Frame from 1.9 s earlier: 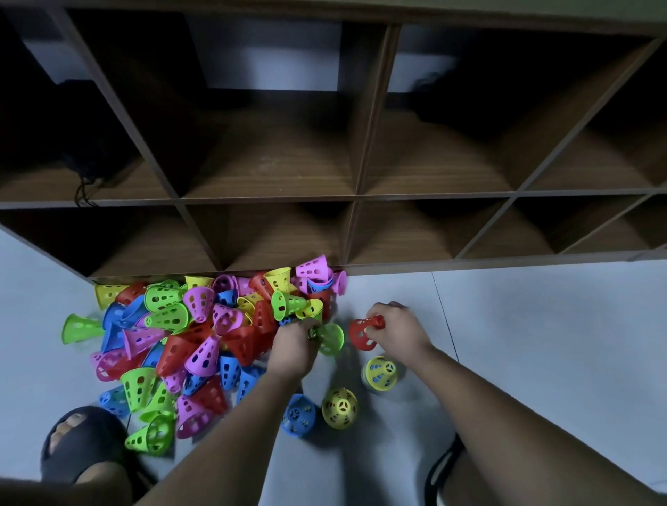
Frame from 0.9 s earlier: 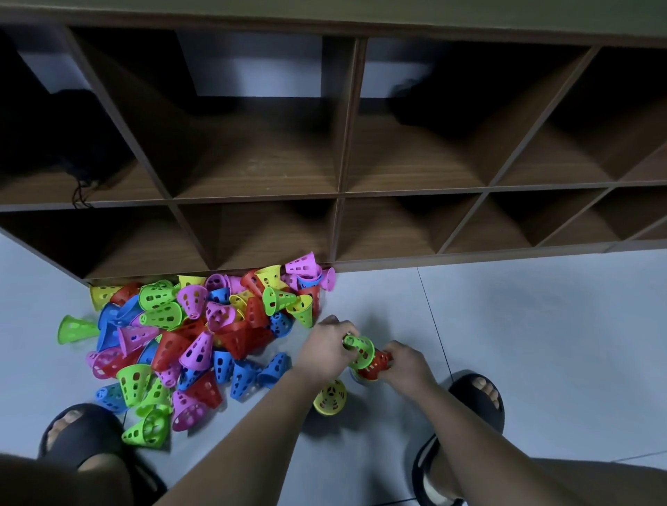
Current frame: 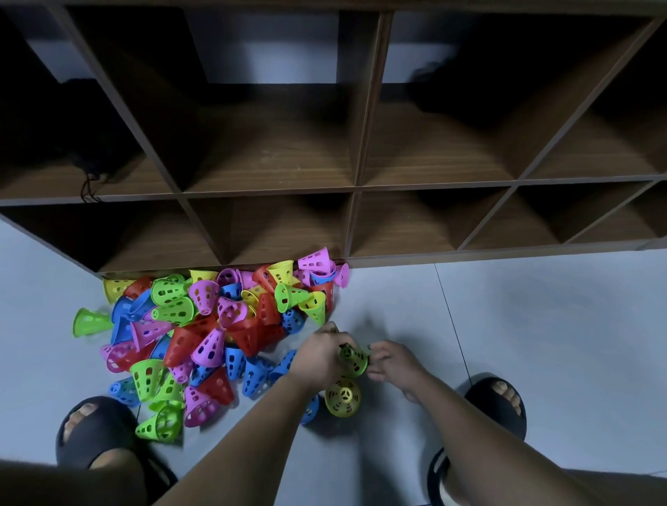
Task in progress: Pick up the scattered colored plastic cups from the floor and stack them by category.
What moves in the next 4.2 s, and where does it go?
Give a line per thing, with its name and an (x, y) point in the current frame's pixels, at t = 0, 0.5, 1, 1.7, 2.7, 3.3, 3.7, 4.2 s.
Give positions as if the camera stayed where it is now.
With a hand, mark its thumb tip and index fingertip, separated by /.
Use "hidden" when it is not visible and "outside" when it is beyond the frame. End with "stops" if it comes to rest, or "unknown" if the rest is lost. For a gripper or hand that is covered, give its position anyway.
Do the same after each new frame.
lime green plastic cup: (314, 307) (314, 307) (313, 304) (327, 311) (358, 369) hidden hidden hidden
blue plastic cup: (285, 364) (287, 361) (289, 359) (296, 336) (356, 346) (348, 359) stops
pink plastic cup: (315, 261) (315, 261) (315, 261) (315, 261) (315, 261) (315, 261) (315, 261) (324, 271)
green plastic cup: (290, 297) (290, 297) (290, 297) (290, 297) (290, 297) (290, 297) (299, 293) (312, 300)
left hand: (351, 362)/(356, 345) (306, 351)/(301, 339) (299, 367)/(281, 354) (301, 334)/(291, 323) (359, 355)/(352, 336) (335, 329)/(330, 316) (316, 318)/(313, 305) (301, 306)/(304, 297)
right hand: (379, 364)/(369, 356) (355, 320)/(344, 319) (326, 317)/(311, 305) (340, 303)/(340, 304) (379, 357)/(368, 357) (362, 317)/(353, 316) (330, 272)/(326, 265) (336, 270)/(334, 269)

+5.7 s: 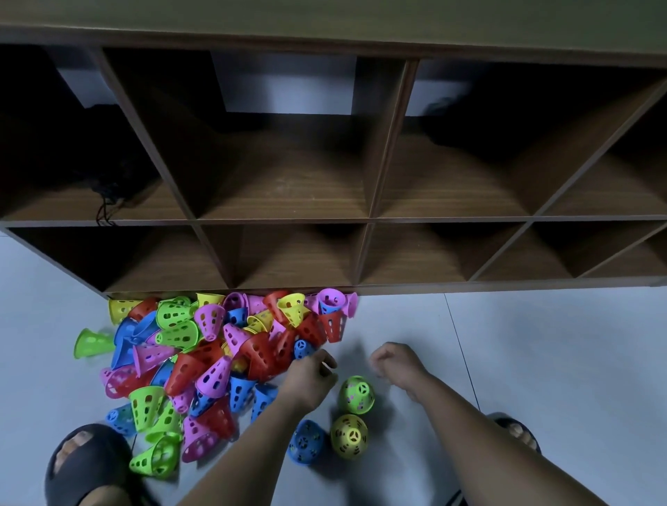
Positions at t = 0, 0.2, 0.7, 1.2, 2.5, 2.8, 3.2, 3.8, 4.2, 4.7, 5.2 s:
pink plastic cup: (350, 305) (350, 305) (350, 304) (353, 310) (366, 368) (364, 395) hidden hidden hidden hidden hidden
yellow plastic cup: (293, 308) (293, 308) (293, 294) (294, 300) (346, 348) (360, 372) (358, 394) stops
blue plastic cup: (329, 307) (329, 307) (329, 307) (329, 307) (329, 307) (329, 307) (329, 307) (329, 307) (334, 305) (355, 311) (361, 358)
blue plastic cup: (302, 349) (302, 349) (302, 349) (302, 349) (302, 349) (302, 349) (302, 349) (307, 348) (309, 358) (317, 349) (336, 331)
left hand: (334, 374)/(334, 365) (322, 356)/(322, 348) (309, 319)/(307, 303) (301, 314)/(301, 296) (319, 352)/(326, 349) (333, 368)/(340, 366) (334, 379)/(337, 376) (307, 348)/(308, 329) (298, 354)/(307, 330) (301, 340)/(305, 329) (314, 326)/(316, 315)
right hand: (378, 365)/(372, 366) (372, 344)/(365, 343) (349, 312)/(346, 306) (349, 318)/(346, 313) (386, 382)/(372, 377) (387, 387)/(380, 383) (385, 373)/(377, 377) (357, 311)/(349, 307) (351, 314)/(342, 308) (369, 311)/(365, 311) (380, 360)/(379, 356)

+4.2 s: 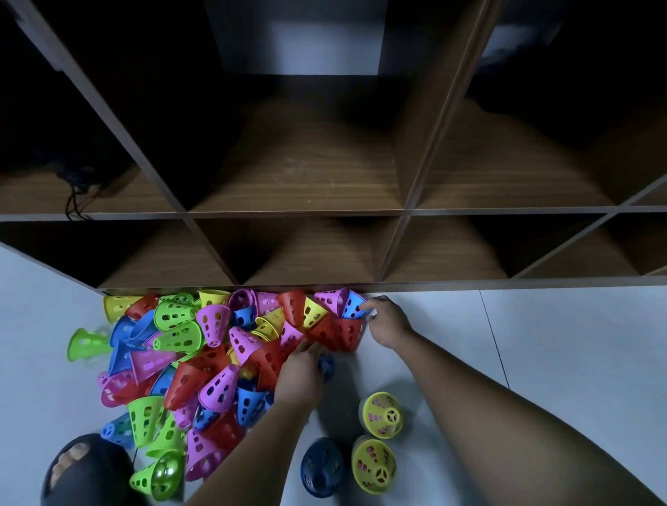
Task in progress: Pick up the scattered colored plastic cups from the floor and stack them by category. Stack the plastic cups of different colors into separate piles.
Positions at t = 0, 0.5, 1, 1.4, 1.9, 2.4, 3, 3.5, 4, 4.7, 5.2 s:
blue plastic cup: (354, 306) (380, 318) (389, 378) (398, 429) hidden hidden hidden hidden hidden hidden hidden
blue plastic cup: (325, 366) (335, 360) (360, 349) (380, 426) (384, 422) (384, 422) (424, 366) (438, 344) stops
blue-topped stack of cups: (323, 467) (323, 467) (323, 467) (323, 467) (323, 467) (339, 456) (385, 381) (401, 367) stops
yellow-topped stack of cups: (373, 464) (373, 464) (373, 464) (373, 464) (373, 464) (376, 465) (420, 407) (437, 389) stops
mixed-color stack of cups: (379, 416) (379, 416) (379, 416) (379, 416) (379, 416) (379, 416) (417, 369) (431, 346) stops
green plastic cup: (157, 477) (157, 477) (157, 477) (157, 477) (157, 477) (157, 477) (157, 477) (157, 477) (157, 477) (160, 471) (189, 478)
left hand: (313, 363)/(323, 335) (317, 352)/(321, 339) (334, 348)/(337, 335) (361, 427)/(378, 422) (335, 437)/(312, 419) (345, 440)/(322, 440) (408, 379)/(386, 371) (394, 381)/(392, 385) (270, 430)/(273, 433) (153, 486)/(144, 458) (199, 495)/(182, 475)
right hand: (374, 316)/(363, 309) (396, 317)/(392, 318) (412, 381)/(410, 376) (420, 443)/(415, 439) (404, 442)/(402, 452) (389, 432)/(388, 439) (433, 378)/(415, 385) (464, 394)/(440, 396) (358, 432)/(349, 429) (280, 428)/(271, 412) (291, 428)/(270, 410)

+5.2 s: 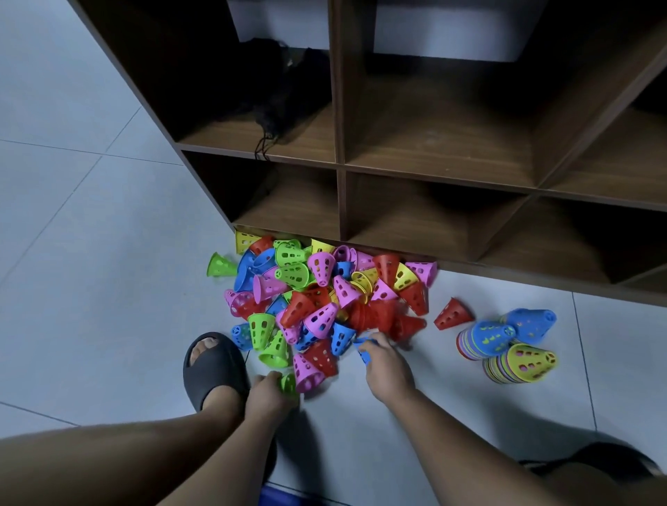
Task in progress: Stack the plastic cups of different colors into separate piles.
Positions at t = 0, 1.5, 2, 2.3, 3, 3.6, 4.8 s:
green plastic cup: (287, 385) (377, 413) (370, 419) (370, 419) (370, 419) (370, 419) hidden
pink plastic cup: (306, 375) (306, 375) (310, 378) (321, 387) (318, 392) (349, 391) (370, 418)
red plastic cup: (407, 328) (407, 328) (416, 327) (431, 338) (398, 407) (386, 469) hidden
red plastic cup: (321, 358) (321, 358) (321, 358) (321, 358) (321, 358) (321, 358) (340, 367)
left hand: (299, 396)/(284, 380) (392, 404)/(356, 384) (334, 383)/(325, 366) (329, 386)/(309, 386) (329, 393)/(291, 384) (361, 397)/(342, 380) (342, 384)/(342, 377)
right hand: (377, 366)/(360, 348) (402, 390)/(395, 388) (409, 350)/(405, 322) (423, 361)/(417, 338) (410, 383)/(417, 392) (401, 425)/(396, 435) (419, 370)/(417, 357)

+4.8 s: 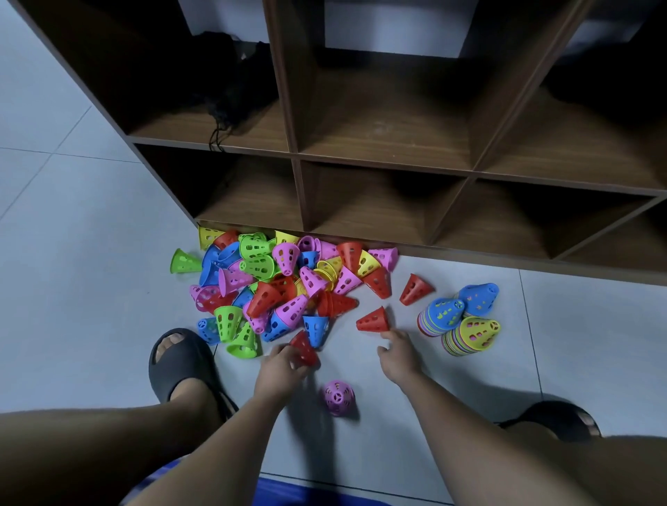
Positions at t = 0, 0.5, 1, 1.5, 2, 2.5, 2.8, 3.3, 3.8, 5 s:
red plastic cup: (304, 349) (308, 350) (330, 385) (334, 401) hidden hidden hidden hidden hidden hidden
red plastic cup: (374, 321) (368, 342) (368, 361) (347, 397) (341, 384) (341, 384) (341, 384) (341, 384) (341, 384) hidden
blue plastic cup: (316, 330) (316, 330) (316, 330) (316, 330) (316, 330) (318, 328) (320, 335) (322, 345) (344, 374) hidden
red plastic cup: (416, 289) (416, 289) (416, 289) (416, 289) (416, 289) (413, 284) (397, 303) (362, 340) (373, 348) (341, 387)
blue plastic cup: (275, 328) (275, 328) (275, 328) (275, 328) (275, 328) (275, 328) (275, 328) (275, 328) (275, 328) (286, 353)
left hand: (309, 367)/(309, 360) (289, 352)/(291, 345) (304, 382)/(316, 383) (311, 399)/(321, 393) (317, 374)/(319, 369) (312, 327)/(314, 316) (305, 343)/(312, 333) (301, 345)/(300, 340) (318, 374)/(323, 371) (283, 358)/(290, 350)
right hand: (382, 349)/(381, 338) (390, 348)/(386, 342) (380, 380)/(369, 369) (370, 398)/(361, 397) (363, 382)/(362, 382) (405, 296)/(410, 287) (400, 304)/(402, 301) (381, 339)/(381, 335) (386, 365)/(379, 353) (353, 329)/(330, 314)

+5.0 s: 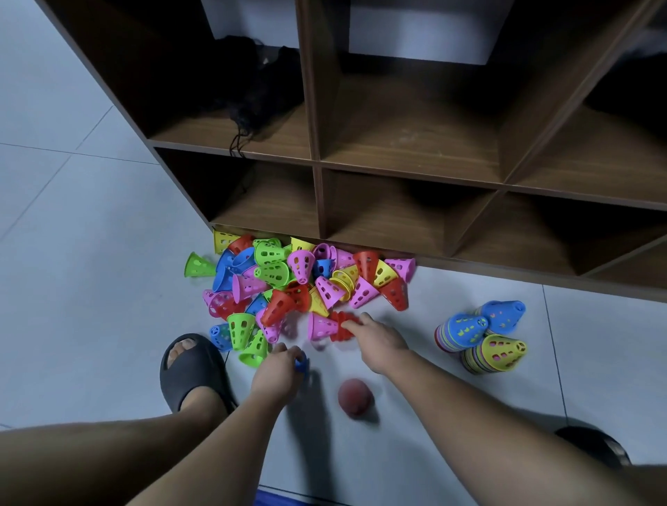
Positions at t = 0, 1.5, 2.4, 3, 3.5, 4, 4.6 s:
blue plastic cup: (299, 364) (352, 391) hidden hidden hidden hidden hidden
red plastic cup: (342, 327) (376, 367) (354, 396) (354, 396) (354, 396) hidden hidden
pink plastic cup: (321, 327) (321, 327) (325, 330) (334, 340) (349, 368) (350, 409) hidden
red plastic cup: (360, 320) (360, 320) (360, 320) (359, 324) (377, 335) (360, 391) (356, 398)
left hand: (296, 369)/(304, 361) (327, 381)/(334, 392) (317, 343)/(316, 335) (319, 339)/(326, 338) (324, 363)/(327, 355) (328, 394)/(333, 388) (301, 348)/(303, 342)
right hand: (370, 342)/(346, 325) (397, 372)/(393, 368) (368, 342)/(357, 331) (380, 330)/(367, 318) (389, 327)/(393, 334) (380, 383)/(381, 384) (382, 359)/(381, 361)

